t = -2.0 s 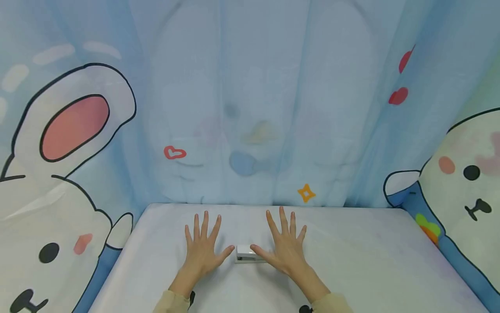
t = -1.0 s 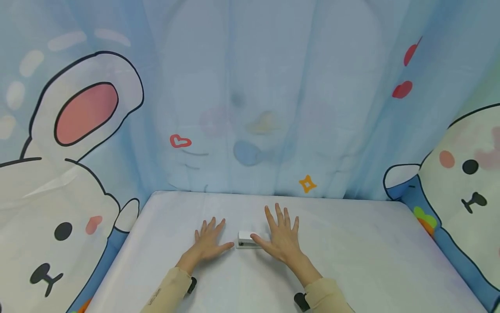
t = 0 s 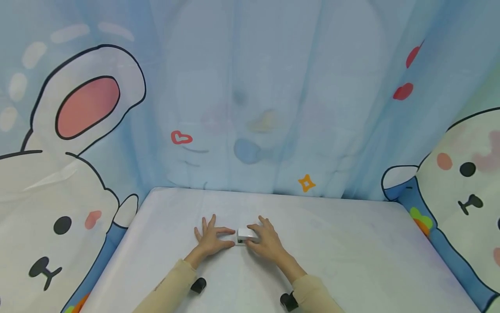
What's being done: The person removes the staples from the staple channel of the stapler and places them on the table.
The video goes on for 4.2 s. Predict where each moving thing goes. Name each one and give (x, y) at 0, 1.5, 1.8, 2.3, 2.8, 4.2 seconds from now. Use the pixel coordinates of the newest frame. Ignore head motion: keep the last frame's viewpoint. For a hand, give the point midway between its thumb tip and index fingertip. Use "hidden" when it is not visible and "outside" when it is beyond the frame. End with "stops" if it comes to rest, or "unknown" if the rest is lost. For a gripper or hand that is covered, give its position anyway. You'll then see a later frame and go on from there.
white stapler: (250, 236) (251, 234) (253, 235) (259, 237) (264, 236) (271, 237)
right hand: (262, 232) (260, 229) (265, 224) (277, 222) (290, 221) (302, 228)

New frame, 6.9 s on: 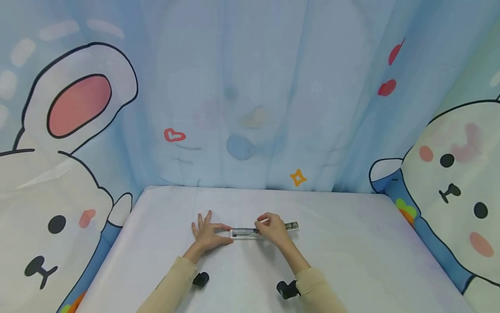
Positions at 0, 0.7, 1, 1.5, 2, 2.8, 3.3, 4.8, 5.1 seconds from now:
silver staple strip: hidden hidden hidden hidden (249, 230) (252, 230) (250, 238) (248, 250) (248, 250)
right hand: (270, 220) (266, 224) (267, 225) (266, 225) (264, 227) (268, 227) (267, 236) (264, 231) (263, 230)

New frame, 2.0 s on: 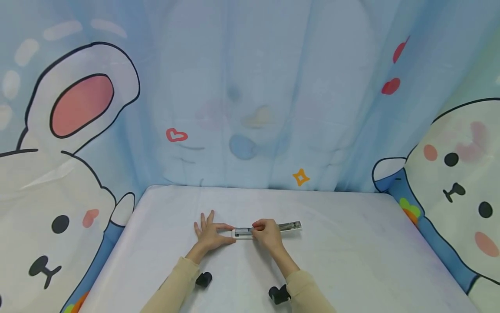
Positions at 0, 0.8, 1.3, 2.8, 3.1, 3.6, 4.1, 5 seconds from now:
silver staple strip: (252, 230) (254, 229) (252, 238) (251, 250) stops

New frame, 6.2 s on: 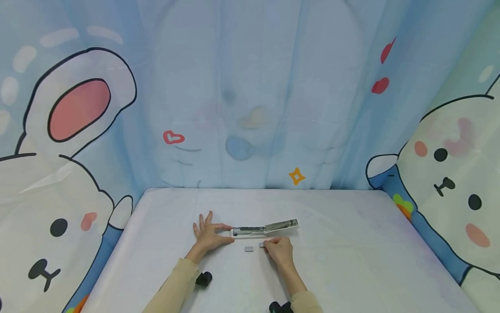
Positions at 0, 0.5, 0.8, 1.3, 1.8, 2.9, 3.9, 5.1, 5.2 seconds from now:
silver staple strip: hidden hidden hidden hidden hidden (236, 231) (238, 228) (255, 240) (259, 241)
right hand: (279, 242) (273, 231) (269, 228) (263, 226) (259, 226) (252, 226) (256, 224) (272, 232) (275, 234)

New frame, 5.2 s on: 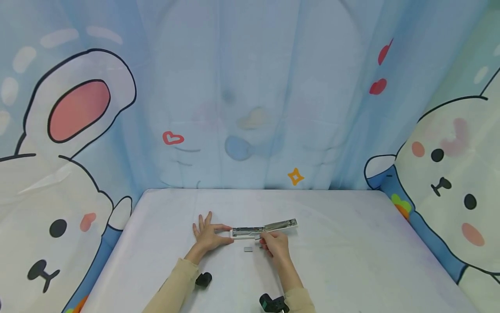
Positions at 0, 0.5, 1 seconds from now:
silver staple strip: (258, 241) (268, 244) hidden
right hand: (274, 234) (283, 237) unknown

